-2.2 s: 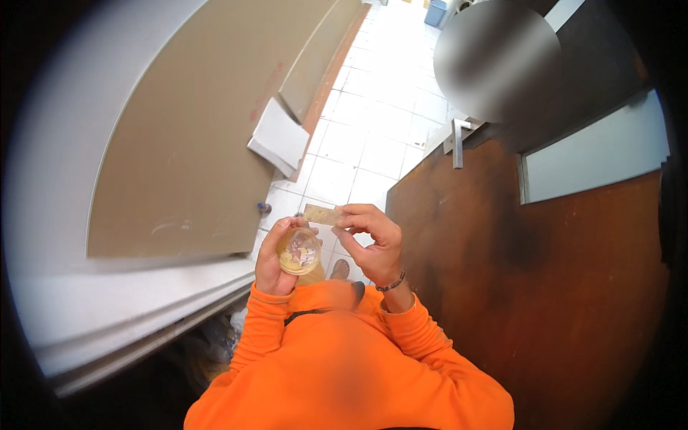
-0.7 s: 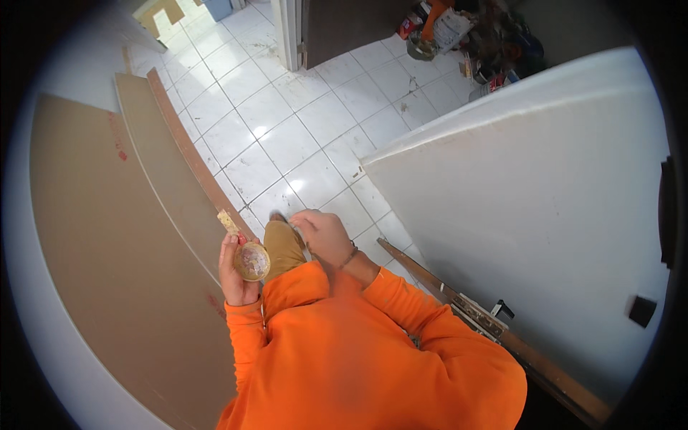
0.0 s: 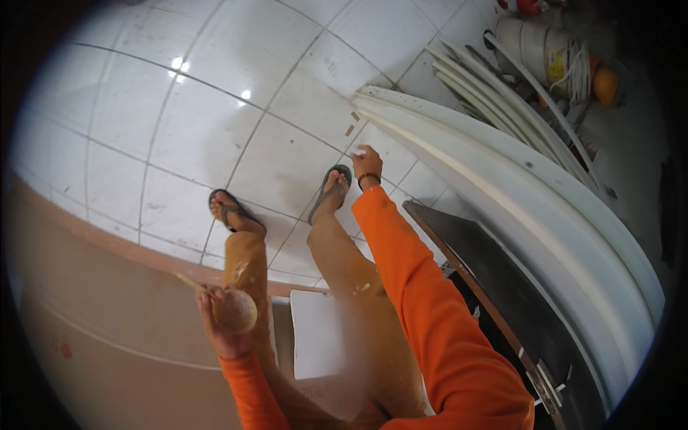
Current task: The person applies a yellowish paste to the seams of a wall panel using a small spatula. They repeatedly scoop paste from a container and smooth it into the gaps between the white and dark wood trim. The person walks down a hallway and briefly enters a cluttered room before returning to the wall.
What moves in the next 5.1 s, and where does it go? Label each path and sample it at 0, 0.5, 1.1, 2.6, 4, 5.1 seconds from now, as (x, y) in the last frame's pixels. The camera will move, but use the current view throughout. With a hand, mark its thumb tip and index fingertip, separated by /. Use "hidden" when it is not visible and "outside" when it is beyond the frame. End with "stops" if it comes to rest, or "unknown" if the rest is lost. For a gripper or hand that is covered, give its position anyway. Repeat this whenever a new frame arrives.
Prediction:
clear plastic cup of yellowish paste: (234, 312) (250, 289) outside hidden hidden hidden
paste-stained flat spatula strip: (193, 284) (218, 255) outside hidden hidden hidden
left hand: (204, 297)/(209, 292) (224, 271)/(231, 264) outside unknown
right hand: (350, 154)/(359, 147) (352, 140)/(358, 140) (447, 400)/(479, 396) unknown

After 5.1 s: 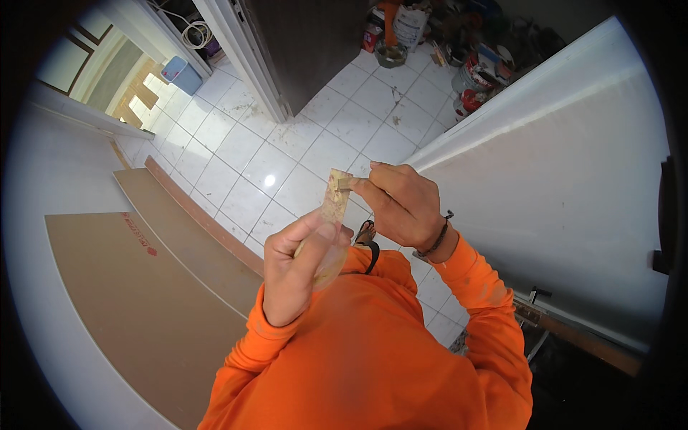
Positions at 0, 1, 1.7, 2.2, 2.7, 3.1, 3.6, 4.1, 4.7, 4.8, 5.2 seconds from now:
clear plastic cup of yellowish paste: (328, 263) (330, 254) (333, 259) (337, 256) (338, 248) (336, 247) (334, 245) (335, 245) (336, 252) stops
paste-stained flat spatula strip: (337, 197) (334, 187) (335, 190) (338, 188) (347, 185) (349, 185) (343, 180) (345, 179) (345, 186) (345, 179) (349, 186)
small brown laminate scrap: (345, 184) (343, 189) (343, 204) (350, 187) (349, 205) (355, 191) (348, 183) (346, 197) (364, 175) (359, 195) (353, 201)
left hand: (324, 229)/(344, 216) (324, 220)/(342, 201) (323, 223)/(341, 202) (328, 221)/(346, 203) (329, 213)/(349, 198) (334, 209)/(355, 205) (332, 207)/(352, 196) (331, 209)/(349, 193) (331, 213)/(353, 202) (329, 213)/(353, 199) (333, 216)/(356, 207)
right hand: (368, 200)/(357, 180) (359, 204)/(354, 185) (360, 212)/(352, 196) (368, 197)/(363, 181) (365, 215)/(355, 200) (369, 202)/(357, 188) (371, 194)/(359, 177) (362, 209)/(358, 191) (383, 190)/(373, 169) (388, 193)/(373, 178) (384, 206)/(367, 191)

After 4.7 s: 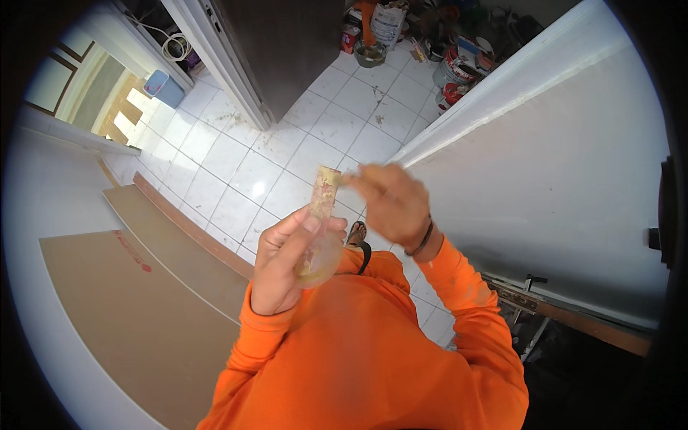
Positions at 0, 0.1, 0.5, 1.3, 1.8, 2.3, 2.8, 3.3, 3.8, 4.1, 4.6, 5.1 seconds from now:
paste-stained flat spatula strip: (324, 192) (322, 186) (327, 192) (316, 190) (328, 199) (321, 200) (314, 202) (312, 202) (315, 203) (313, 203) (310, 195) (303, 190)
small brown laminate scrap: (341, 180) (337, 201) (332, 207) (338, 194) (345, 175) (341, 176) (336, 185) (327, 199) (346, 174) (338, 195) (343, 179) (321, 202)
left hand: (311, 220)/(333, 208) (308, 221)/(332, 205) (313, 224)/(336, 212) (307, 219)/(323, 201) (314, 229)/(326, 211) (311, 227)/(321, 208) (307, 231)/(318, 210) (306, 230)/(313, 209) (311, 233)/(317, 210) (306, 230)/(315, 210) (302, 222)/(317, 212) (301, 219)/(317, 200)
right hand: (363, 193)/(349, 174) (368, 195)/(350, 182) (364, 209)/(345, 196) (351, 197)/(344, 186) (352, 180)/(346, 168) (352, 177)/(344, 166) (343, 188)/(336, 177) (341, 200)/(331, 192) (355, 176)/(345, 167) (349, 197)/(341, 185) (355, 185)/(341, 169) (335, 214)/(331, 205)

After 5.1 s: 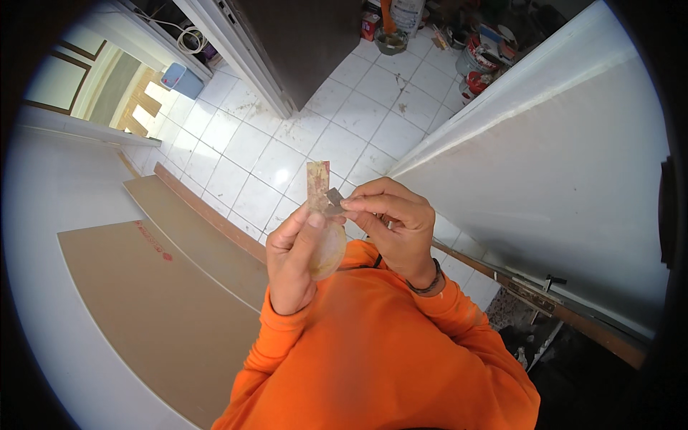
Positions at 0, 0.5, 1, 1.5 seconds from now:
clear plastic cup of yellowish paste: (326, 249) (339, 252) (358, 263) (346, 257)
paste-stained flat spatula strip: (317, 187) (350, 192) (379, 208) (365, 206)
small brown laminate scrap: (335, 200) (434, 184) (402, 193) (382, 198)
left hand: (315, 217)/(332, 197) (335, 214)/(355, 209) (362, 234)/(378, 216) (351, 233)/(364, 211)
right hand: (350, 211)/(345, 203) (437, 191)/(434, 181) (410, 205)/(409, 191) (394, 210)/(391, 196)

